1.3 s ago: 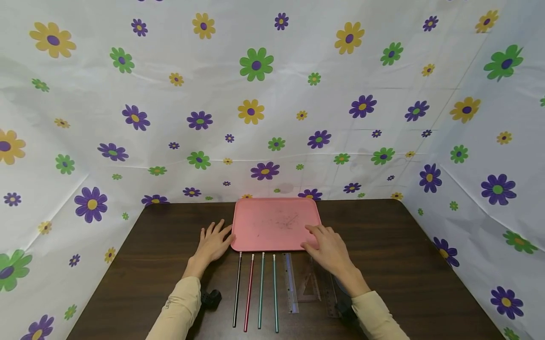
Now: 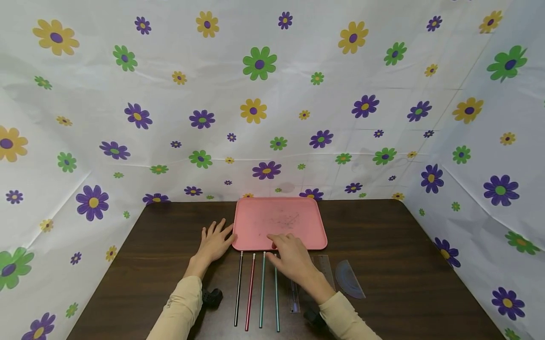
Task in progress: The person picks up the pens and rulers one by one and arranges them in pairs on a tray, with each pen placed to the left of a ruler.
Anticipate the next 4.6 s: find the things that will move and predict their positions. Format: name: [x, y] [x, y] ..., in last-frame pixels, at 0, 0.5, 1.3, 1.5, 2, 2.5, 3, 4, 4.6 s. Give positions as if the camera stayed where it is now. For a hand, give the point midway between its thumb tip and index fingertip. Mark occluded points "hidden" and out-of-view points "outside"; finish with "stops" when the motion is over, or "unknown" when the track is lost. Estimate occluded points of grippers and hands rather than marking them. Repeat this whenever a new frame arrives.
black pencil: [238, 288] [238, 288] [238, 288] [238, 288] [238, 288] [238, 290] [241, 292] [247, 263] [253, 255]
right hand: [270, 247] [254, 253] [241, 262] [240, 265] [240, 271] [240, 272] [239, 272] [247, 254] [253, 244]

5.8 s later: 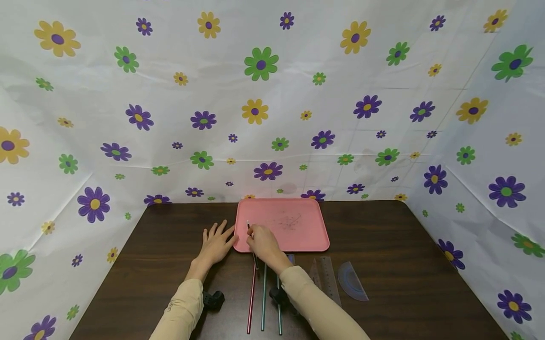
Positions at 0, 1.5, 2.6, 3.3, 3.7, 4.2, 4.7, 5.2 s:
black pencil: [253, 248] [251, 235] [242, 231] stops

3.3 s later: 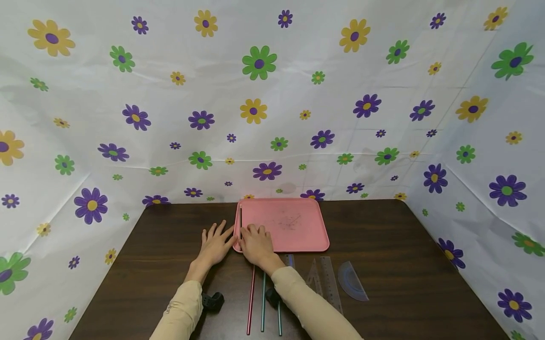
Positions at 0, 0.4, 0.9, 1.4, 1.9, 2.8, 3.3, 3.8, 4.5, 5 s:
clear bluish straight ruler: [290, 260] [290, 260] [290, 260] [290, 260] [290, 260] [290, 260] [290, 260] [290, 260] [293, 294] [295, 294]
right hand: [242, 235] [243, 234] [245, 234] [253, 239] [258, 241] [272, 252] [284, 263] [290, 276] [288, 282] [288, 282]

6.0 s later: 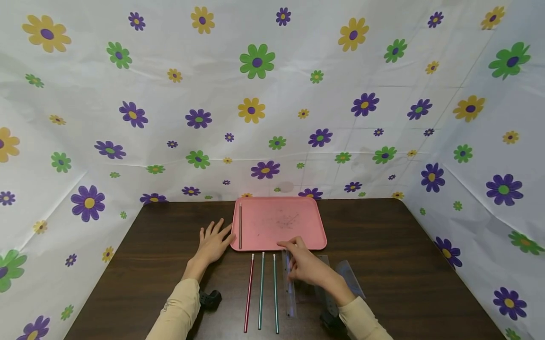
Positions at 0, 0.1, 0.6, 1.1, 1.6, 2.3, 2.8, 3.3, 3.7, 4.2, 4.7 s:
clear bluish straight ruler: [289, 283] [289, 283] [289, 276] [288, 276] [286, 271] [280, 264] [277, 257] [275, 253] [272, 250] [269, 248] [268, 244]
right hand: [286, 262] [286, 260] [287, 256] [285, 255] [286, 250] [280, 241] [277, 236] [274, 232] [272, 229] [270, 227] [269, 224]

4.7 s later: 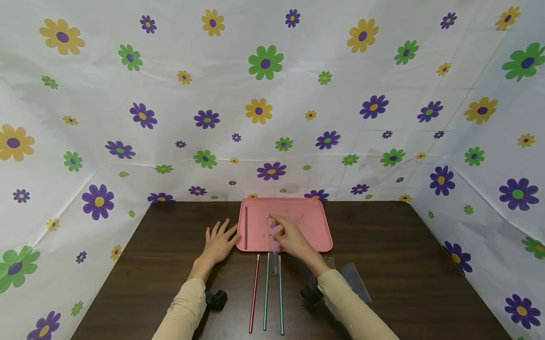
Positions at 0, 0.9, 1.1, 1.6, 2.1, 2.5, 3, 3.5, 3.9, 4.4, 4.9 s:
clear bluish straight ruler: [274, 246] [269, 238] [269, 237] [267, 234] [264, 230] [265, 226] [261, 228] [258, 230] stops
right hand: [275, 225] [271, 218] [271, 217] [272, 215] [270, 211] [270, 209] [265, 220] [259, 232] stops

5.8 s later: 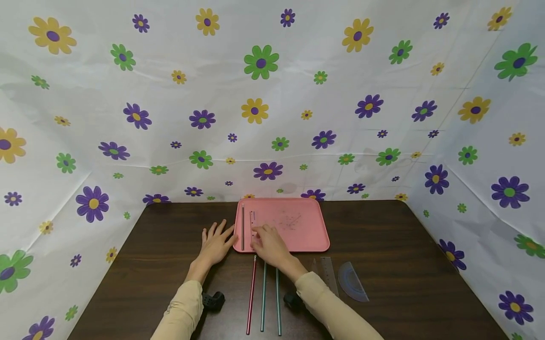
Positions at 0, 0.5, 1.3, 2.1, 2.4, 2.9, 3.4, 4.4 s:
red pencil: [251, 295] [251, 295] [251, 295] [250, 296] [250, 297] [249, 297] [250, 298] [258, 284]
right hand: [255, 237] [254, 245] [253, 259] [251, 270] [250, 277] [251, 278] [248, 274] [253, 257]

